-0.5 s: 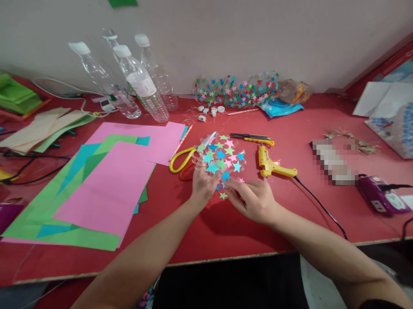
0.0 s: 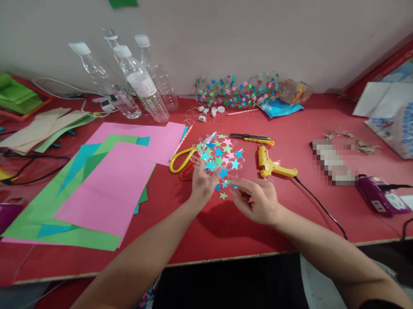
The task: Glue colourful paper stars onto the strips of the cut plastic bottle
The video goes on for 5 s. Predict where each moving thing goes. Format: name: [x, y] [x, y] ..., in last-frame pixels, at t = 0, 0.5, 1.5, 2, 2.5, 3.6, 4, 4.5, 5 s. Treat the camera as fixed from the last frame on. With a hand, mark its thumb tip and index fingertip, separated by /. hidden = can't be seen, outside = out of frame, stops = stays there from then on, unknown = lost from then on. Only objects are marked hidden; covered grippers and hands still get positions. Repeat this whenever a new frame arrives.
left hand: [222, 166]/[216, 162] [226, 165]/[222, 167] [226, 164]/[216, 171] stops
right hand: [235, 191]/[230, 186] [231, 188]/[224, 177] [245, 180]/[245, 176] [237, 180]/[236, 182] [234, 183]/[236, 180] [240, 183]/[234, 181] [244, 183]/[241, 182] [237, 183]/[232, 179] [238, 181]/[230, 177]

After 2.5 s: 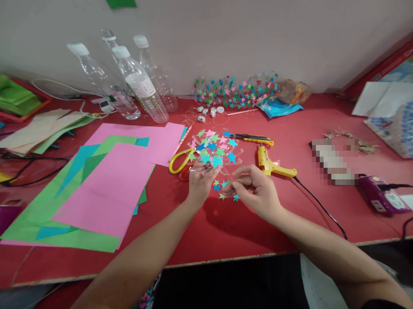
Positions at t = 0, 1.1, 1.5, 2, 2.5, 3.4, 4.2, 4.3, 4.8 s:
right hand: [234, 184]/[235, 180] [239, 183]/[233, 181] [243, 184]/[240, 183] [236, 183]/[231, 180] [238, 181]/[230, 178] [234, 182]/[226, 174] [240, 187]/[233, 176] [240, 185]/[233, 174] [232, 188]/[230, 190]

